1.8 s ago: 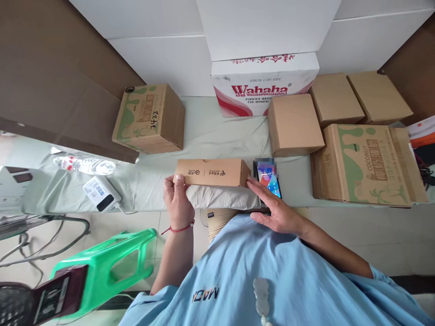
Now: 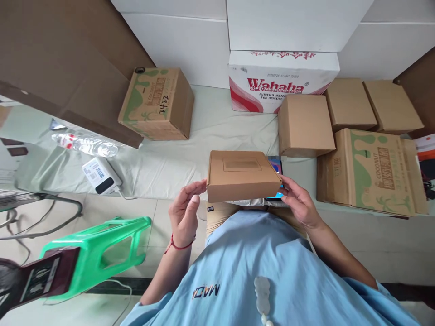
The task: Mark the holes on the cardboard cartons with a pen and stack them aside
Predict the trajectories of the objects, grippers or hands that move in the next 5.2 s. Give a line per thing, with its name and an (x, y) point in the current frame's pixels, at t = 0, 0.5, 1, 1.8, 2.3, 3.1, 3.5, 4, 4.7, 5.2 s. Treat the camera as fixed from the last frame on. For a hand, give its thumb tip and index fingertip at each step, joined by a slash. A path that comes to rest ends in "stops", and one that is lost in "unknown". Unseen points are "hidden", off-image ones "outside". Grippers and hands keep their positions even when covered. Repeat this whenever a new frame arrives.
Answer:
small flat brown cardboard box: (243, 175) (230, 173) (230, 165) (214, 163) (224, 174) (227, 173) (230, 173) (229, 178) (241, 182) (241, 183)
black smartphone: (276, 172) (276, 172) (276, 172) (273, 178) (284, 182) (361, 170) (380, 162) stops
pen: hidden hidden hidden hidden (261, 167) (261, 167) (261, 167) (261, 167) (302, 177) (279, 181)
left hand: (196, 195)/(201, 183) (174, 180)/(186, 177) (197, 183)/(202, 177) (188, 181)/(188, 182) (200, 182)/(192, 183) (203, 181)/(197, 181) (204, 182)/(198, 183) (205, 189)/(200, 193) (257, 199)/(261, 191) (262, 211)/(262, 190)
right hand: (280, 195)/(274, 175) (272, 191)/(266, 167) (260, 190)/(256, 173) (264, 195)/(277, 173) (282, 201)/(291, 177) (343, 195)/(379, 174) (353, 182)/(389, 168) (262, 176)/(265, 171) (298, 176)/(297, 177) (263, 175)/(263, 176)

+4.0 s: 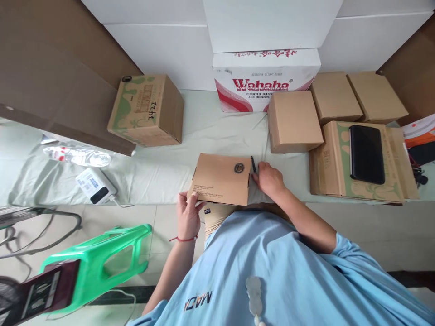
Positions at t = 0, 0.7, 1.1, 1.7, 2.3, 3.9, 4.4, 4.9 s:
small flat brown cardboard box: (222, 179) (233, 182) (234, 183) (234, 181) (235, 181) (234, 181) (237, 176) (237, 177)
black smartphone: (367, 154) (367, 154) (367, 154) (367, 154) (367, 154) (367, 154) (367, 151) (330, 159)
pen: (254, 166) (288, 172) (267, 177) (256, 177) (263, 176) (271, 174) (274, 174) (274, 174)
left hand: (198, 191)/(194, 196) (250, 198)/(253, 189) (256, 209)/(255, 188) (256, 207)/(255, 187) (256, 208)/(255, 188) (257, 205)/(255, 186) (262, 195)/(259, 179) (236, 182)/(236, 176)
right hand: (255, 174)/(258, 170) (285, 171)/(287, 173) (253, 173)/(254, 174) (249, 173)/(248, 172) (255, 171)/(254, 171) (284, 184)/(284, 169) (334, 164)/(375, 157) unknown

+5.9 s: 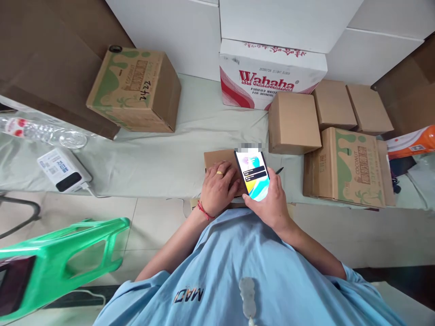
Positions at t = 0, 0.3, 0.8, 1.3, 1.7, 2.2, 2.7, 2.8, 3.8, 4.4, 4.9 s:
small flat brown cardboard box: (230, 168) (235, 171) (235, 171) (235, 173) (237, 183) (258, 187) (291, 176) stops
black smartphone: (254, 173) (299, 162) (366, 172) (362, 175) stops
pen: (279, 171) (279, 171) (279, 171) (279, 173) (305, 189) (302, 181) (338, 181) (323, 185) (334, 199) (255, 150) (240, 136)
green-printed coconut carton marked 2422: (134, 90) (134, 90) (134, 90) (134, 90) (134, 90) (134, 90) (134, 90) (134, 90) (143, 97) (174, 109) (193, 125)
left hand: (236, 180)/(237, 170) (238, 179)/(237, 172) (232, 177)/(232, 170) (210, 167)/(203, 154) (213, 176)/(202, 176) (238, 184)/(229, 187) (269, 204)/(264, 197) (270, 206)/(267, 194) (145, 118)/(126, 132) (137, 124)/(140, 124) (140, 157)/(164, 156)
right hand: (247, 193)/(264, 167) (282, 181)/(313, 158) (342, 183)/(368, 178) (278, 184)/(270, 174) (291, 185)/(290, 185) (279, 183)/(282, 183) (309, 184)/(309, 180) (300, 187)/(299, 184) (300, 195)/(302, 194) (246, 163)/(242, 156) (227, 135)/(237, 132)

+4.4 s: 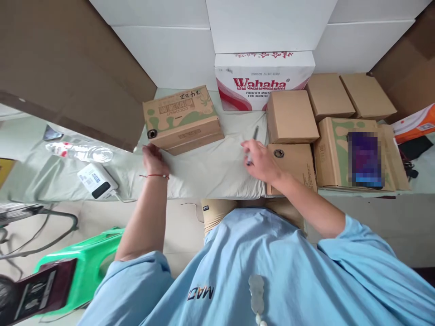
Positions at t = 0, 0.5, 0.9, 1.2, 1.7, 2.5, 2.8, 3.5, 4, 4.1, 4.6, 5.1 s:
pen: (252, 145) (238, 134) (274, 167) (278, 166) (280, 166) (277, 167) (254, 178) (248, 163) (272, 171) (271, 171) (278, 166) (291, 170)
green-printed coconut carton marked 2422: (181, 120) (197, 133) (223, 161) (210, 155) (228, 155) (227, 150) (203, 148) (199, 146) (224, 150) (224, 151) (227, 165) (235, 153)
left hand: (152, 136)/(154, 136) (155, 163)/(175, 161) (182, 197)/(182, 186) (170, 191)/(147, 173) (190, 193)/(181, 179) (179, 174)/(184, 176) (158, 176)/(158, 186) (150, 183)/(152, 185) (199, 181)/(196, 177) (199, 183)/(197, 180) (182, 182)/(181, 176) (201, 204)/(196, 184)
right hand: (247, 160)/(242, 153) (228, 136)/(236, 132) (257, 169)/(270, 170) (261, 164)/(271, 164) (268, 171)/(276, 171) (263, 178)/(271, 174) (241, 198)/(236, 195) (240, 178)/(223, 179) (262, 179)/(260, 175) (262, 180)/(261, 177) (264, 174)/(273, 172) (279, 172)/(290, 173)

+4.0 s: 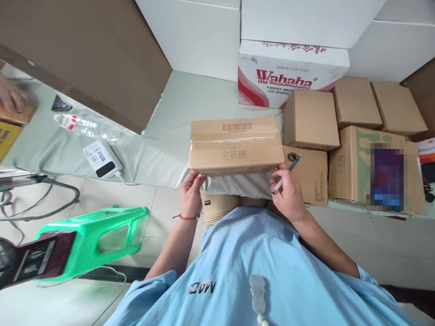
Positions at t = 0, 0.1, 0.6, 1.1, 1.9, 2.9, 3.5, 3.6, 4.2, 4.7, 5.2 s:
pen: (285, 175) (285, 176) (298, 172) (313, 178) (288, 172) (300, 169) (261, 157) (234, 157) (236, 165) (231, 167) (227, 171)
green-printed coconut carton marked 2422: (236, 145) (236, 146) (237, 162) (243, 150) (213, 174) (236, 159) (239, 150) (241, 150) (242, 147) stops
left hand: (206, 174)/(203, 169) (206, 177)/(204, 173) (190, 174)/(189, 167) (210, 202)/(207, 180) (138, 176)/(154, 172) (152, 166)/(180, 167) (225, 194)/(195, 158) (228, 191)/(208, 153) (230, 186)/(211, 154) (226, 191)/(216, 155) (229, 190)/(211, 154)
right hand: (272, 181)/(271, 177) (272, 182)/(272, 180) (278, 178)/(287, 177) (293, 177)/(303, 180) (273, 186)/(278, 176) (280, 179)/(283, 163) (274, 140)/(247, 142) (221, 157)/(220, 155) (221, 166)/(218, 168) (216, 169)/(214, 169) (212, 171)/(208, 171)

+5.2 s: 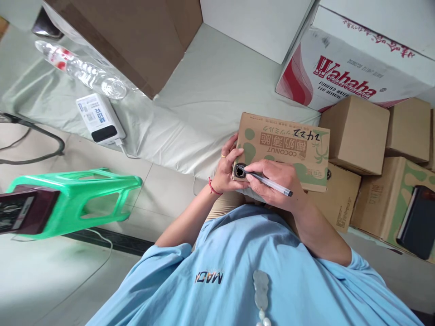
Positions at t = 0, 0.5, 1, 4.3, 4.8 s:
black smartphone: (418, 222) (418, 222) (418, 222) (250, 180) (342, 200)
pen: (266, 181) (268, 184) (288, 183) (331, 197) (331, 197)
right hand: (248, 176)/(243, 174) (248, 181)/(245, 183) (270, 176)/(263, 168) (243, 210)/(273, 177) (330, 222)/(344, 199)

